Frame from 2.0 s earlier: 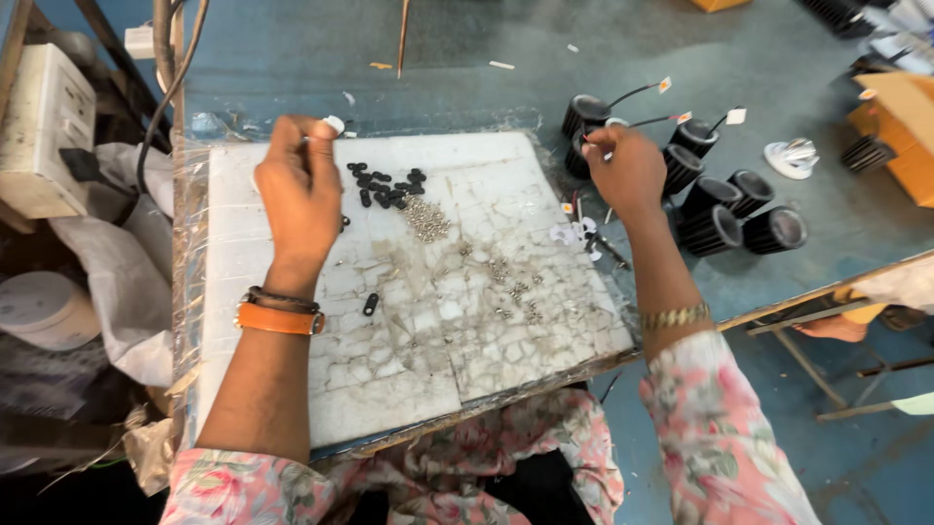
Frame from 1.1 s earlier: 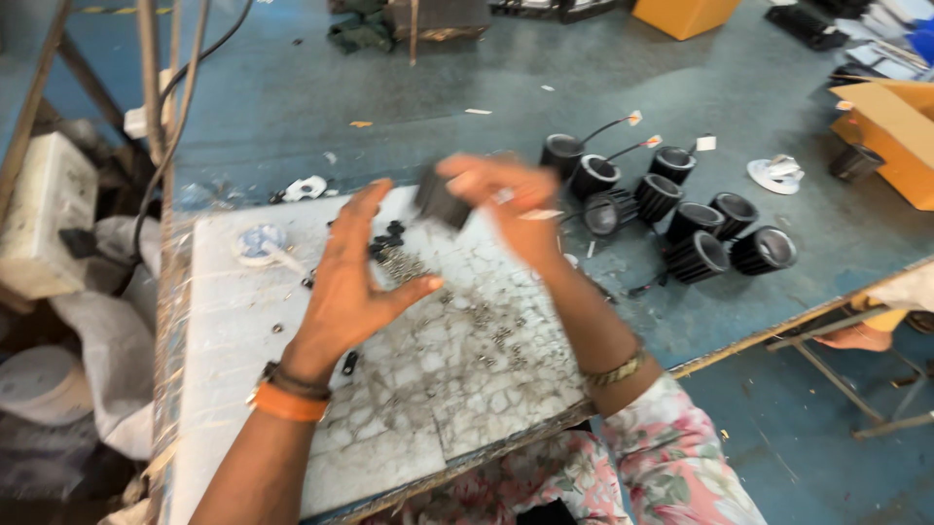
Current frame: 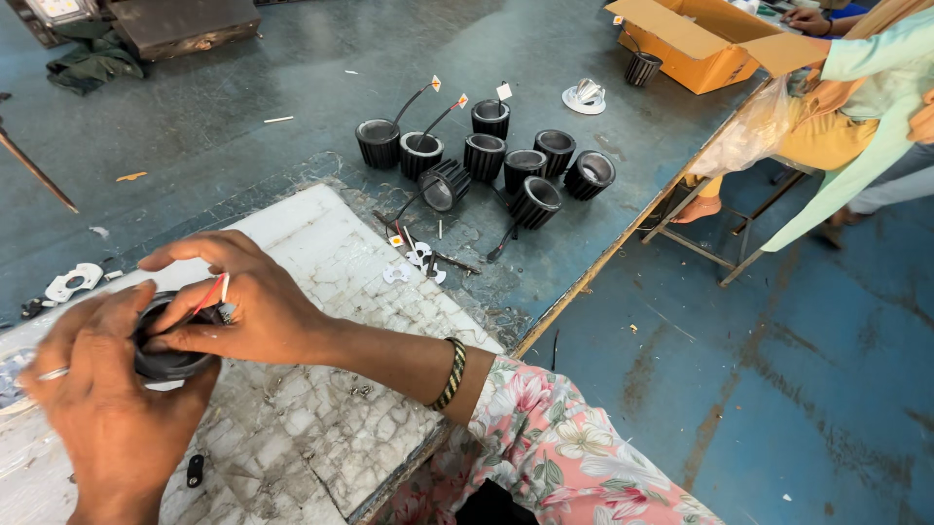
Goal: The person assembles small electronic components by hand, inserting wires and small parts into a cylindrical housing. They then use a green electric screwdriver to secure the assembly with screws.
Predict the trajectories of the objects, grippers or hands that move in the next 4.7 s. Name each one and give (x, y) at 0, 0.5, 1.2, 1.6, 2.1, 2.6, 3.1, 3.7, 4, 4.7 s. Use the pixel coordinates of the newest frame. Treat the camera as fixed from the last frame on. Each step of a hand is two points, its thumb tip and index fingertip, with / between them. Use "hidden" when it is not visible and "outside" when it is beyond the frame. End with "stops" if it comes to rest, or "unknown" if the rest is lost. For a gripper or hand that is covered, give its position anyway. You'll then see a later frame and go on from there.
black finned lamp housing with wired LED chip: (172, 338) (186, 348) (171, 342) (188, 330) (169, 322) (155, 323) (175, 333) outside outside outside
left hand: (203, 360)/(145, 306) (213, 351)/(171, 299) (183, 334)/(148, 297) (187, 341)/(167, 288) (142, 347)/(144, 297) (137, 335)/(137, 293) (187, 347)/(131, 295) outside outside/(310, 486) outside/(293, 482)
right hand: (171, 349)/(170, 333) (174, 346)/(168, 326) (174, 343)/(164, 323) (183, 330)/(177, 312) (170, 342)/(160, 314) (164, 365)/(154, 334) (206, 369)/(170, 371) outside (329, 478)/(323, 453) (332, 480)/(305, 480)

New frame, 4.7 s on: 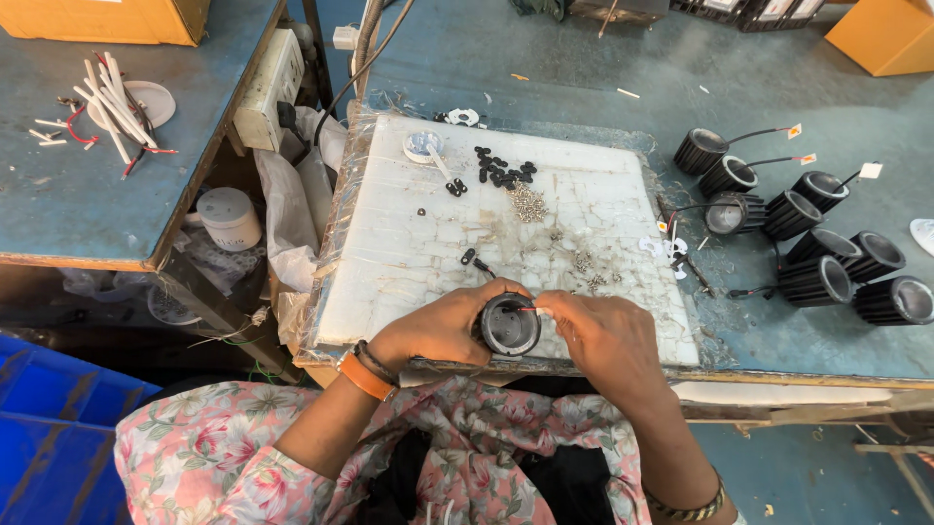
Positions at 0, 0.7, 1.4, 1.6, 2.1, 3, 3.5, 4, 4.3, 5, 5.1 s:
black finned lamp housing with wired LED chip: (511, 324) (511, 328) (494, 321) (489, 315) (478, 332) (481, 328) (502, 314) (502, 321) (505, 317) (497, 310) (497, 309)
white plastic LED holder ring: (676, 248) (676, 248) (676, 248) (676, 248) (676, 248) (676, 248) (676, 248) (676, 248) (676, 248) (685, 233) (685, 230)
left hand: (488, 361)/(529, 301) (495, 368)/(525, 306) (505, 313)/(501, 311) (497, 303)/(496, 298) (474, 323)/(481, 315) (455, 332)/(451, 329) (484, 329)/(490, 318) (492, 324)/(492, 317) (496, 323)/(495, 316) (483, 317)/(484, 309) (483, 316)/(484, 310)
right hand: (555, 317)/(541, 303) (531, 308)/(531, 279) (513, 316)/(524, 279) (507, 314)/(523, 274) (508, 324)/(511, 302) (505, 341)/(500, 346) (507, 333)/(507, 328) (511, 325)/(509, 323) (600, 278)/(601, 263) (672, 240)/(685, 231) (675, 234)/(687, 231)

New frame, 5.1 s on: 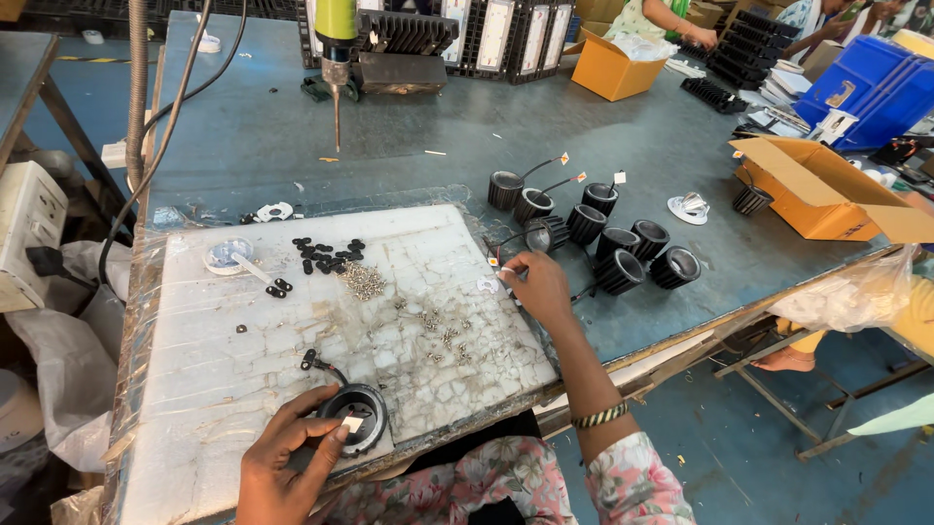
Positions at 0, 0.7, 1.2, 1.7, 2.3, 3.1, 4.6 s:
black finned lamp housing with wired LED chip: (355, 417) (352, 417) (351, 426) (354, 429) (366, 427) (358, 430) (354, 453)
white plastic LED holder ring: (515, 302) (515, 302) (513, 304) (439, 330) (380, 363) (377, 406) (358, 421)
white plastic LED holder ring: (506, 273) (450, 313) stops
left hand: (340, 432)/(342, 423) (340, 430)/(339, 421) (339, 437)/(341, 427) (353, 439)/(351, 424) (365, 435)/(363, 420) (350, 420)/(344, 410) (354, 433)/(347, 440)
right hand: (505, 275)/(514, 270) (520, 286)/(519, 273) (515, 310)/(506, 285) (448, 334)/(445, 313) (393, 366)/(384, 353) (377, 401)/(369, 390) (375, 421)/(362, 399)

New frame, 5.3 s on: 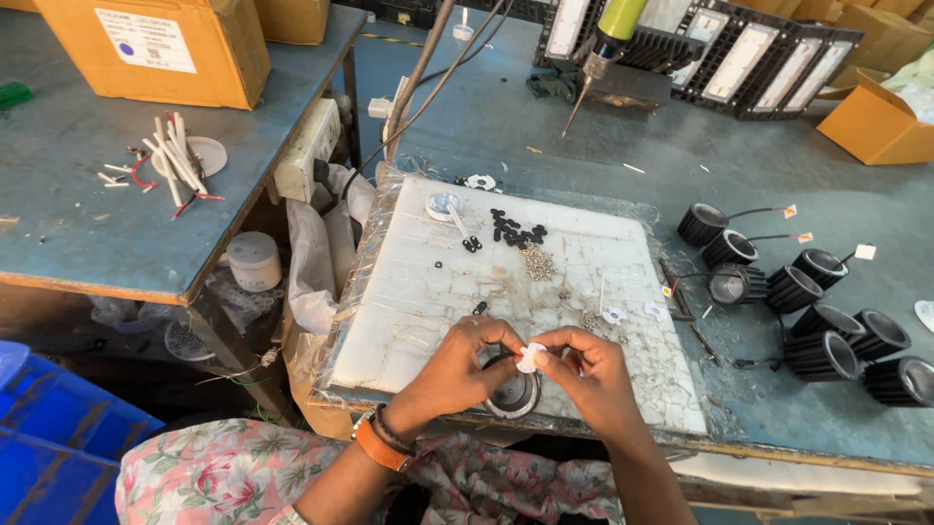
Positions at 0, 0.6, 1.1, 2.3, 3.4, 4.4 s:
black finned lamp housing with wired LED chip: (512, 388) (496, 397) (447, 369) stops
white plastic LED holder ring: (530, 357) (527, 375) (468, 302) (455, 311) stops
left hand: (520, 368)/(519, 355) (509, 377)/(517, 374) (459, 313)/(465, 315) (451, 319)/(453, 325) stops
right hand: (540, 361)/(535, 349) (540, 377)/(535, 370) (491, 285)/(480, 280) (465, 225)/(473, 222) (472, 227)/(472, 224) (483, 231)/(477, 233)

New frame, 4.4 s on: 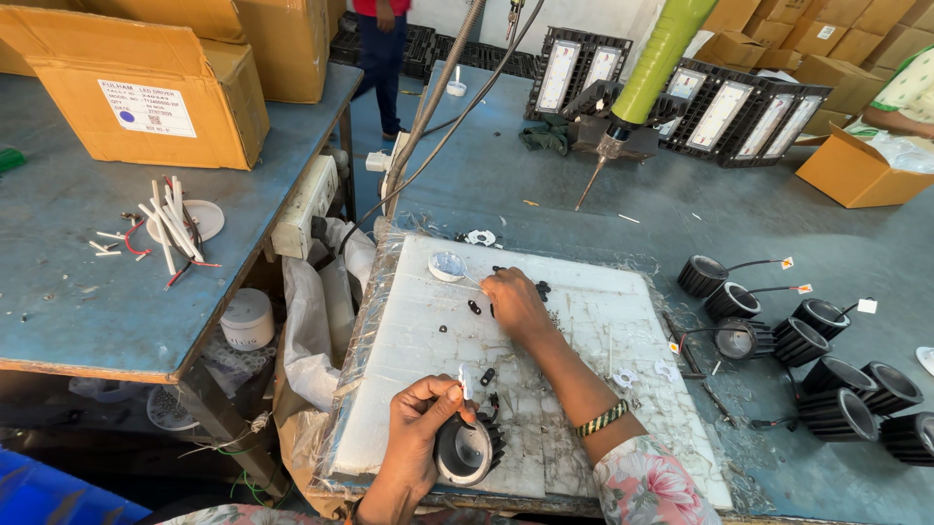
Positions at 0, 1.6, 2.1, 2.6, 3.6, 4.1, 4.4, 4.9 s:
white plastic LED holder ring: (466, 381) (489, 382) hidden hidden (495, 417) (493, 419) (489, 419) (484, 421)
flat paste applicator stick: (467, 286) (451, 261) (464, 262) (460, 267) (433, 267) hidden hidden hidden
right hand: (491, 289)/(485, 291) (471, 260)/(470, 253) (478, 260)/(476, 253) (470, 258)/(462, 253) (442, 267)/(440, 267) (441, 269)/(439, 269) stops

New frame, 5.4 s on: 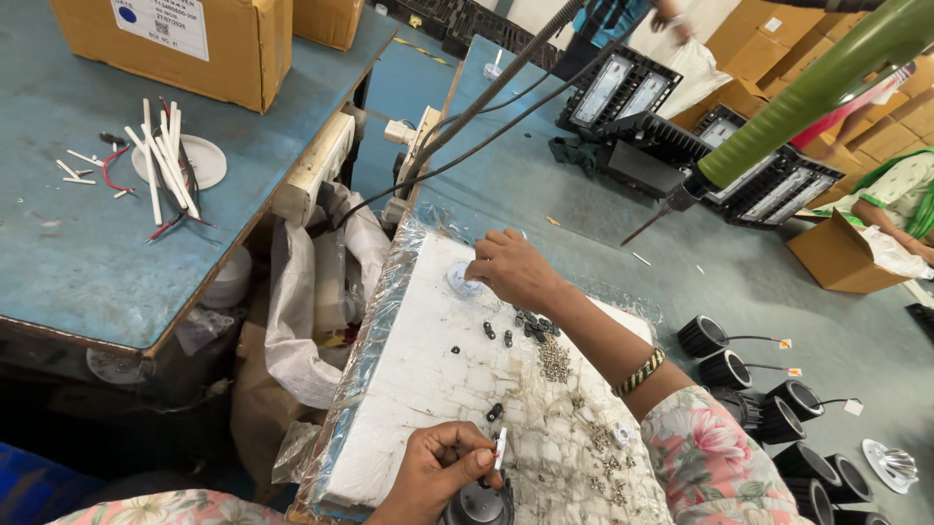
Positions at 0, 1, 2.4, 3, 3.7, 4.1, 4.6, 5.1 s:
right hand: (476, 280)/(471, 280) (486, 278)/(474, 281) (485, 279)/(474, 280) (506, 273)/(502, 269) (499, 286)/(502, 283) (503, 292)/(505, 292) (508, 271)/(506, 268) (514, 276)/(516, 273)

